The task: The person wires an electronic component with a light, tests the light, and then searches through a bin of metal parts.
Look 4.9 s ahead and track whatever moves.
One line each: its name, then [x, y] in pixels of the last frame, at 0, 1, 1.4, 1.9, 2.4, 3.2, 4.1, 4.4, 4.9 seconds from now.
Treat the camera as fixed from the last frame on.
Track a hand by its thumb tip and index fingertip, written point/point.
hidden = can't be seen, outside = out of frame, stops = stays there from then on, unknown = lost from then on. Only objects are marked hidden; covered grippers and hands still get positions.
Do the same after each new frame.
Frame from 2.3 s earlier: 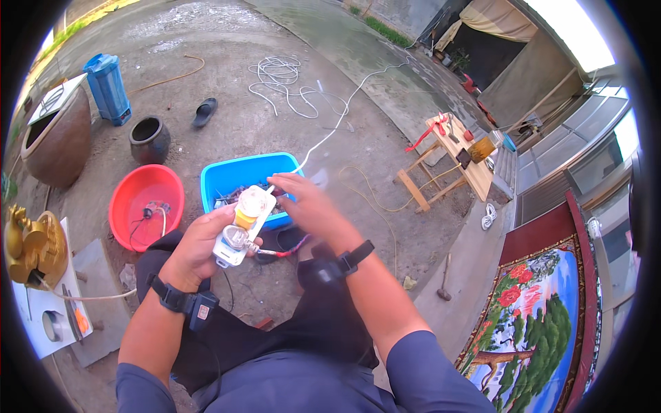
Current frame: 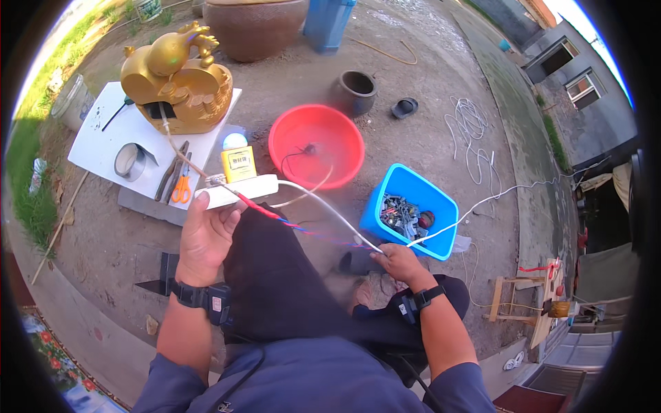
white power strip with yellow plug-in LED light: [240, 189] [145, 173] [162, 165] [157, 148] [156, 137] [156, 135] [150, 137] stops
white cord and red-blue twisted wires: [336, 232] [255, 213] [277, 211] [259, 196] [257, 190] [254, 185] [244, 182] stops
left hand: [199, 192]/[220, 182] [128, 184]/[137, 173] [143, 175]/[151, 171] [145, 149]/[149, 150] [143, 135]/[149, 138] [138, 134]/[147, 137] [132, 136]/[142, 141] stops
right hand: [371, 255]/[375, 256] [293, 228]/[303, 225] [305, 226]/[312, 225] [295, 215]/[305, 217] [286, 210]/[299, 213] [287, 208]/[296, 210] [273, 200]/[279, 198] stops

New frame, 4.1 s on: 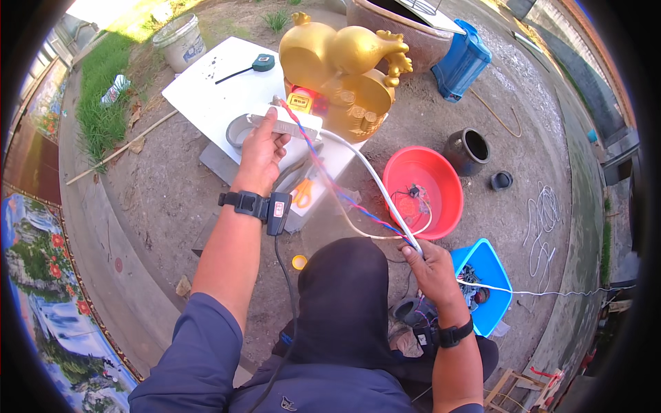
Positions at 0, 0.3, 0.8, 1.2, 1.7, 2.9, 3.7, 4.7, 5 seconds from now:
white power strip with yellow plug-in LED light: [291, 121] [290, 122] [289, 123] [291, 120] [297, 119] [303, 114] [286, 127] stops
left hand: [273, 111]/[278, 120] [273, 111]/[279, 120] [272, 111]/[278, 120] [272, 110]/[278, 117] [280, 106]/[286, 114] [284, 102]/[294, 111] [266, 117]/[276, 124] stops

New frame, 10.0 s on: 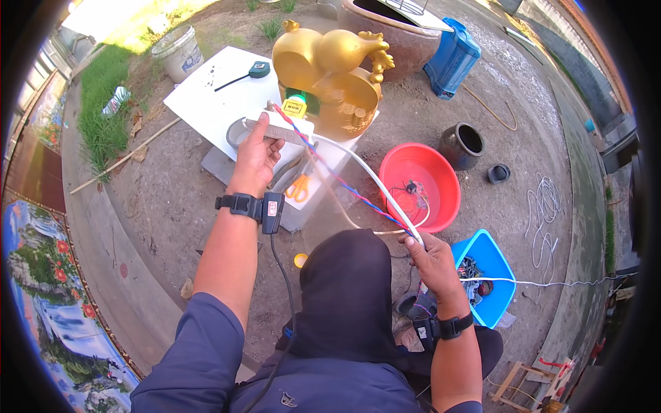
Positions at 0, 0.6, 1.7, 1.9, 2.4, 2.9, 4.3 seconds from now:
white power strip with yellow plug-in LED light: [282, 125] [282, 126] [288, 127] [288, 127] [272, 142] [266, 154] hidden
white cord and red-blue twisted wires: [380, 209] [380, 209] [384, 212] [387, 210] [386, 217] [380, 234] hidden
left hand: [265, 114]/[271, 124] [264, 115]/[271, 125] [272, 115]/[278, 123] [271, 116]/[277, 123] [252, 129]/[259, 133] [253, 143]/[249, 148] [255, 162]/[259, 167]
right hand: [406, 238]/[401, 239] [407, 239]/[402, 240] [412, 239]/[405, 240] [415, 236]/[408, 237] [433, 230]/[418, 245] [435, 248]/[419, 254] [427, 281]/[423, 291]

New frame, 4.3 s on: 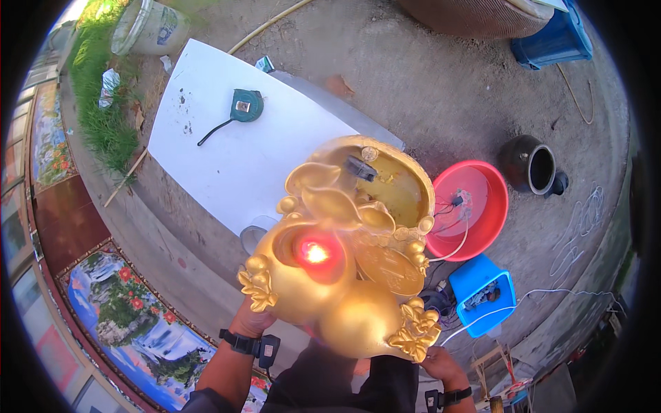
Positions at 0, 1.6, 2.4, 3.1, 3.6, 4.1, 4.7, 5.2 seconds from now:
left hand: [281, 292]/[285, 267] [279, 299]/[276, 289] [280, 299]/[277, 287] [279, 299]/[276, 286] [278, 300]/[275, 286] stops

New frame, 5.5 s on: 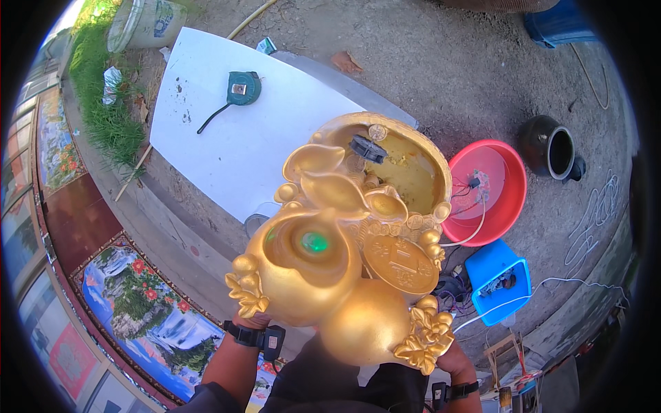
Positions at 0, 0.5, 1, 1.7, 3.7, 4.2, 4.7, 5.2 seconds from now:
white power strip with yellow plug-in LED light: hidden hidden hidden hidden hidden hidden [316, 300] [399, 320]
white cord and red-blue twisted wires: hidden hidden hidden hidden hidden hidden [382, 346] [422, 362]
left hand: [287, 287]/[285, 269] [288, 287]/[286, 267] [289, 285]/[287, 264] [288, 285]/[286, 264] [299, 282]/[299, 256] [294, 280]/[297, 256] [298, 309]/[297, 282] [383, 333]/[387, 305]
right hand: [420, 347]/[419, 343] [421, 346]/[418, 343] [420, 346]/[419, 342] [419, 346]/[418, 342] [420, 346]/[415, 342] [422, 348]/[417, 344] [427, 356]/[425, 355] [441, 372]/[437, 369]

